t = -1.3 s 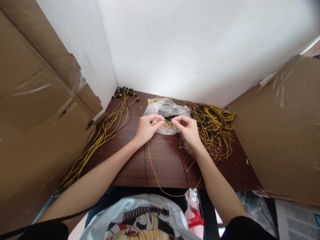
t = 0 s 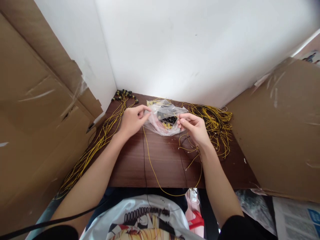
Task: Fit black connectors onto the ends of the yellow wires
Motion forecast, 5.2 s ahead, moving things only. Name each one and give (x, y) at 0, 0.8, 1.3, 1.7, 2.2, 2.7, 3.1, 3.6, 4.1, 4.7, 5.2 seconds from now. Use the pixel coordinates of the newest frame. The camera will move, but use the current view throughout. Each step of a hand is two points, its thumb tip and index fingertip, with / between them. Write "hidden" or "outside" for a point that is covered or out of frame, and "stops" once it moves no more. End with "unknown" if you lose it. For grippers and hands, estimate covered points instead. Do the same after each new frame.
yellow wire: (162, 191) (162, 191) (155, 187) (141, 183) (142, 183) (140, 183) (138, 179) (141, 176) (147, 174) (151, 172) (151, 173)
thin black wire: (147, 189) (145, 182) (140, 183) (134, 184) (134, 184) (137, 187) (136, 187) (139, 188) (142, 184) (147, 184) (144, 182)
left hand: (151, 115)/(152, 114) (141, 114)/(138, 118) (145, 110)/(144, 111) (160, 125)/(158, 127) (160, 125)/(159, 128) (163, 127)/(163, 129) (162, 126)/(164, 128) (161, 122)/(164, 125) (161, 120)/(162, 119) stops
right hand: (180, 120)/(178, 117) (170, 125)/(166, 125) (170, 123)/(167, 122) (170, 122)/(168, 119) (170, 122)/(169, 122) (168, 124)/(166, 125) (167, 125)/(165, 126) (171, 121)/(174, 115) (167, 126)/(164, 126) (160, 129)/(161, 129) (160, 128)/(160, 130)

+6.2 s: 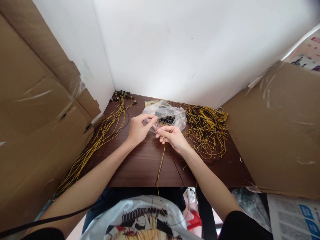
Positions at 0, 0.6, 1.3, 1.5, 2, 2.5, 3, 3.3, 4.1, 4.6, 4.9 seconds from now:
yellow wire: (160, 168) (165, 160) (167, 151) (167, 149) (162, 126) (160, 125) (160, 125) (159, 125) (150, 118) (146, 114) (144, 112)
thin black wire: (155, 180) (160, 168) (164, 168) (164, 168) (165, 154) (167, 151) (163, 149) (163, 149) (151, 121) (150, 116) (150, 114)
left hand: (155, 118)/(157, 119) (158, 117)/(159, 123) (148, 110)/(150, 114) (162, 123)/(161, 127) (146, 109)/(148, 114) (158, 120)/(157, 127) (156, 119)/(158, 124) (156, 119)/(157, 125) (136, 104)/(139, 109) (133, 104)/(136, 109) (128, 102)/(132, 107)
right hand: (157, 131)/(157, 131) (162, 127)/(161, 128) (160, 129)/(161, 131) (161, 128)/(161, 130) (162, 127)/(163, 129) (162, 127)/(162, 129) (162, 127)/(163, 127) (162, 128)/(163, 128) (169, 128)/(171, 135) (171, 125)/(174, 131) (179, 124)/(180, 130)

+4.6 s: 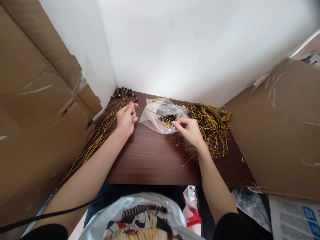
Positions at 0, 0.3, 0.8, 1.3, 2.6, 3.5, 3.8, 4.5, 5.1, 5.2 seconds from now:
yellow wire: (147, 111) (145, 109) (147, 109) (145, 109) (139, 108) (137, 110) (135, 112) stops
thin black wire: (151, 113) (152, 111) (155, 109) (153, 114) (147, 108) (142, 110) (148, 110) stops
left hand: (135, 101)/(138, 106) (130, 99)/(133, 104) (141, 102)/(150, 110) (165, 119)/(168, 122) (132, 97)/(133, 102) (128, 94)/(133, 100) (154, 112)/(158, 113) (159, 115)/(161, 116) (155, 112)/(157, 113) (154, 111)/(155, 112)
right hand: (173, 123)/(175, 129) (181, 122)/(182, 128) (183, 118)/(181, 121) (167, 129)/(163, 129) (178, 124)/(176, 124) (172, 125)/(168, 125) (173, 123)/(168, 123) (165, 129)/(159, 126) (170, 127)/(168, 126) (171, 127)/(169, 126)

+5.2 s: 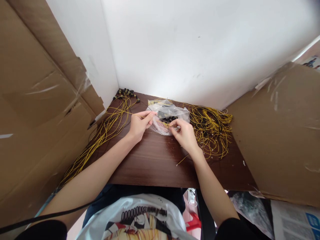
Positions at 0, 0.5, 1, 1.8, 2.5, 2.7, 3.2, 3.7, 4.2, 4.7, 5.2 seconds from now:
yellow wire: (135, 114) (128, 110) (126, 111) stops
left hand: (156, 112)/(157, 114) (150, 109)/(151, 109) (151, 110)/(152, 111) (155, 113)/(156, 113) (154, 112)/(155, 112) (153, 112)/(154, 112) (151, 110)/(152, 110) stops
right hand: (172, 128)/(170, 127) (176, 125)/(176, 120) (177, 124)/(174, 121) (177, 122)/(173, 123) (180, 122)/(176, 121) (176, 125)/(172, 125) (173, 130)/(169, 130) (171, 131)/(169, 134) (177, 131)/(172, 131) (176, 135)/(175, 135) (181, 128)/(183, 130)

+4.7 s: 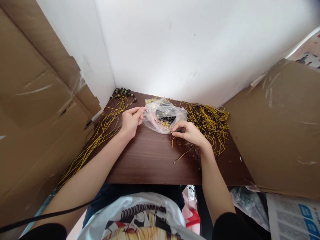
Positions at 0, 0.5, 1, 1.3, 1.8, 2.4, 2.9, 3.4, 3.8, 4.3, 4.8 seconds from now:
thin black wire: (144, 108) (144, 109) (144, 109) (144, 109) (145, 109) (145, 109) (144, 109) (144, 108) (146, 108) (147, 108) (152, 110)
left hand: (146, 109)/(147, 109) (146, 109)/(148, 110) (145, 109)/(146, 110) (145, 109)/(146, 110) (146, 109)/(148, 110) (147, 109)/(148, 110) (147, 109)/(148, 110) (146, 109)/(147, 110) (148, 109)/(149, 109) (149, 108)/(150, 110) (157, 116)/(158, 117)
right hand: (173, 134)/(173, 133) (179, 126)/(180, 129) (176, 126)/(177, 127) (177, 125)/(177, 126) (177, 120)/(178, 121) (173, 127)/(173, 125) (174, 129)/(174, 125) (174, 127)/(174, 125) (177, 123)/(178, 121) (181, 121)/(180, 120) (171, 123)/(170, 124)

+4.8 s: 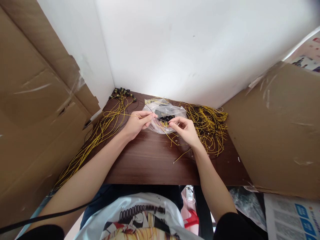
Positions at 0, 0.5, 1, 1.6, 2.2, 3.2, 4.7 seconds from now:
yellow wire: (125, 115) (125, 116) (124, 117) (122, 116) (125, 122) (118, 136) (128, 143)
thin black wire: (151, 110) (151, 110) (150, 109) (146, 109) (153, 122) (160, 122) (161, 122)
left hand: (156, 116)/(157, 117) (158, 116)/(159, 117) (155, 113)/(156, 114) (149, 110)/(150, 111) (158, 127)/(164, 136) (162, 125)/(162, 127) (161, 121)/(164, 119)
right hand: (171, 123)/(169, 124) (162, 130)/(162, 135) (168, 126)/(168, 126) (171, 125)/(164, 125) (177, 120)/(170, 121) (167, 123)/(161, 125) (159, 128)/(156, 131)

